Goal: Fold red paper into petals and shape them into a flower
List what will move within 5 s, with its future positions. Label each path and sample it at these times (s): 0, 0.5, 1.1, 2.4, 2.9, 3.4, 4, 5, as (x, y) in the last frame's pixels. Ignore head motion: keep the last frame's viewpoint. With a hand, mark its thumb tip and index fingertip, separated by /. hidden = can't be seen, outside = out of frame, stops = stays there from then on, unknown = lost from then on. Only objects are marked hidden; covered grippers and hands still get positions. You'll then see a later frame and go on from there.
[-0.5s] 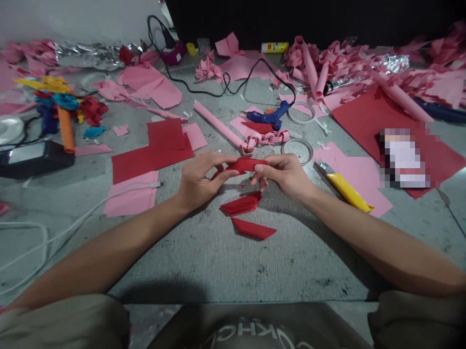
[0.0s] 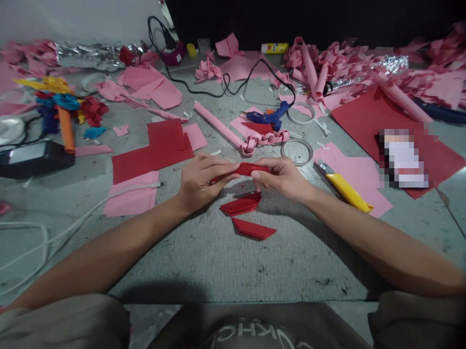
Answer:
folded red paper petal: (221, 177) (225, 175) (231, 173) (214, 139) stops
folded red paper petal: (250, 170) (253, 171) (261, 156) (261, 148) (261, 149) (254, 157) (242, 171) (233, 179)
nested red paper petals: (241, 205) (241, 205) (241, 205) (250, 200) (231, 164) (224, 165) (227, 164) (223, 167)
left hand: (239, 176)/(241, 170) (239, 178)/(243, 173) (234, 169)/(234, 168) (249, 201)/(249, 197) (231, 163)/(239, 165) (229, 156)/(234, 165) (231, 162)/(237, 164) (228, 159)/(236, 164)
right hand: (250, 173)/(245, 178) (248, 177)/(248, 181) (257, 159)/(257, 172) (263, 151)/(260, 164) (261, 153)/(259, 168) (255, 163)/(251, 180) (251, 180)/(234, 164) (248, 182)/(239, 186)

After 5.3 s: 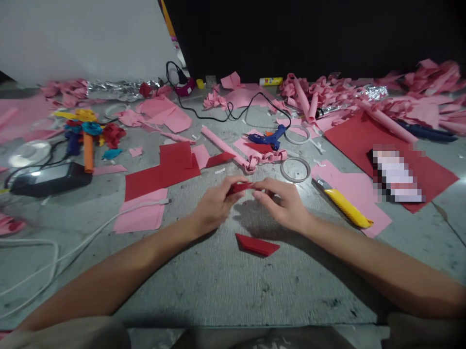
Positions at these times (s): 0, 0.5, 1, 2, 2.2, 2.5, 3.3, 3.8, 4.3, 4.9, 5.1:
folded red paper petal: (243, 186) (250, 192) (246, 193) (248, 192) (242, 188) (243, 189) (246, 192) stops
folded red paper petal: (256, 245) (256, 245) (256, 245) (256, 245) (262, 248) (259, 234) (243, 197) hidden hidden hidden hidden
left hand: (244, 191)/(246, 183) (248, 199)/(245, 194) (239, 195)/(235, 198) (249, 216)/(241, 204) (252, 263)/(250, 244) (249, 236)/(248, 233) (238, 191)/(242, 189) (243, 198)/(247, 185) (240, 194)/(240, 195) (244, 195)/(243, 198) (244, 192)/(242, 197)
right hand: (252, 195)/(249, 196) (255, 192)/(249, 195) (258, 195)/(245, 194) (259, 191)/(252, 197) (260, 186)/(255, 193) (260, 188)/(253, 192) (256, 192)/(249, 193) (260, 188)/(253, 195) (260, 189)/(254, 198) (250, 199)/(250, 202) (252, 195)/(256, 202)

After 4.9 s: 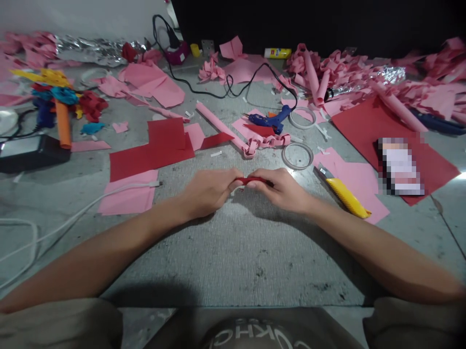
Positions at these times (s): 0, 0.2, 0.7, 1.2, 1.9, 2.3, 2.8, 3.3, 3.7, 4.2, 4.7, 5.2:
folded red paper petal: (248, 179) (246, 176) (247, 175) (246, 169) (247, 176) (244, 185) (246, 186) (246, 186) (248, 187) (247, 185) (244, 189) (246, 180)
left hand: (241, 180)/(240, 183) (241, 176)/(239, 182) (238, 174)/(237, 179) (233, 167)/(234, 172) (237, 179)/(240, 178) (238, 184)/(237, 187) (239, 184)/(237, 188) (240, 184)/(235, 191) (240, 186)/(237, 188) (242, 187)/(240, 188) (243, 191)/(240, 191) (240, 183)/(241, 186)
right hand: (247, 184)/(247, 187) (250, 180)/(254, 188) (249, 178)/(245, 180) (258, 169)/(243, 166) (256, 179)/(246, 176) (251, 187)/(242, 182) (254, 185)/(243, 182) (251, 186)/(243, 185) (248, 197)/(242, 188) (247, 191)/(242, 189) (246, 195)/(245, 194) (258, 181)/(253, 186)

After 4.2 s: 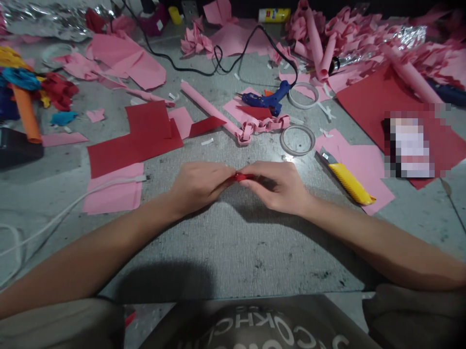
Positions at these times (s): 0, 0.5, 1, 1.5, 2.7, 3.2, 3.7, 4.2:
folded red paper petal: (241, 176) (239, 180) (240, 170) (244, 166) (240, 162) (241, 166) (240, 161) (236, 184)
folded red paper petal: hidden hidden hidden hidden hidden hidden (234, 170) (237, 186)
left hand: (236, 179)/(235, 179) (237, 183)/(236, 182) (234, 174)/(236, 176) (237, 173)/(236, 174) (224, 158)/(237, 163) (226, 159)/(240, 166) (218, 145)/(227, 155) (229, 158)/(233, 157)
right hand: (241, 183)/(236, 181) (241, 188)/(239, 186) (253, 172)/(248, 176) (246, 170)/(248, 181) (246, 169)/(238, 166) (248, 169)/(238, 162) (241, 183)/(235, 155) (246, 166)/(240, 163)

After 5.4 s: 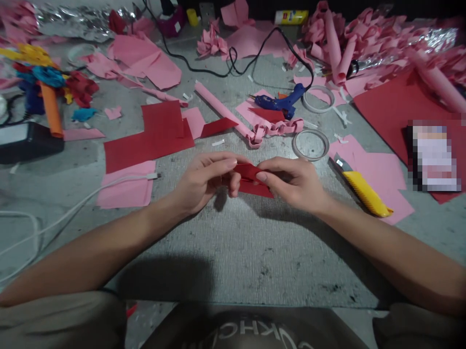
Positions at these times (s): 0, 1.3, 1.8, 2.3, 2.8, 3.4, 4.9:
folded red paper petal: (247, 172) (248, 167) (248, 164) (249, 173) (248, 174) (250, 174) (252, 190)
left hand: (242, 161)/(249, 168) (238, 161)/(242, 174) (237, 163)/(244, 164) (245, 179)/(244, 175) (244, 177)/(244, 178) (244, 178)/(247, 177) (240, 190)/(246, 194)
right hand: (258, 175)/(252, 177) (260, 169)/(256, 174) (260, 165)/(255, 171) (259, 177)/(254, 179) (257, 179)/(254, 180) (259, 178)/(253, 178) (265, 192)/(261, 196)

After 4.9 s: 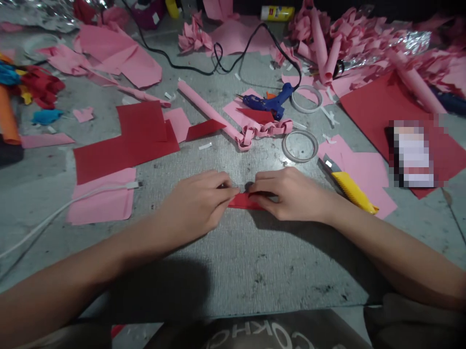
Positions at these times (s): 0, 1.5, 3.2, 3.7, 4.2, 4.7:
folded red paper petal: (243, 196) (242, 190) hidden hidden (242, 178) (244, 183)
left hand: (230, 197)/(237, 200) (239, 197)/(241, 191) unknown
right hand: (257, 197)/(253, 201) (243, 191)/(242, 195) unknown

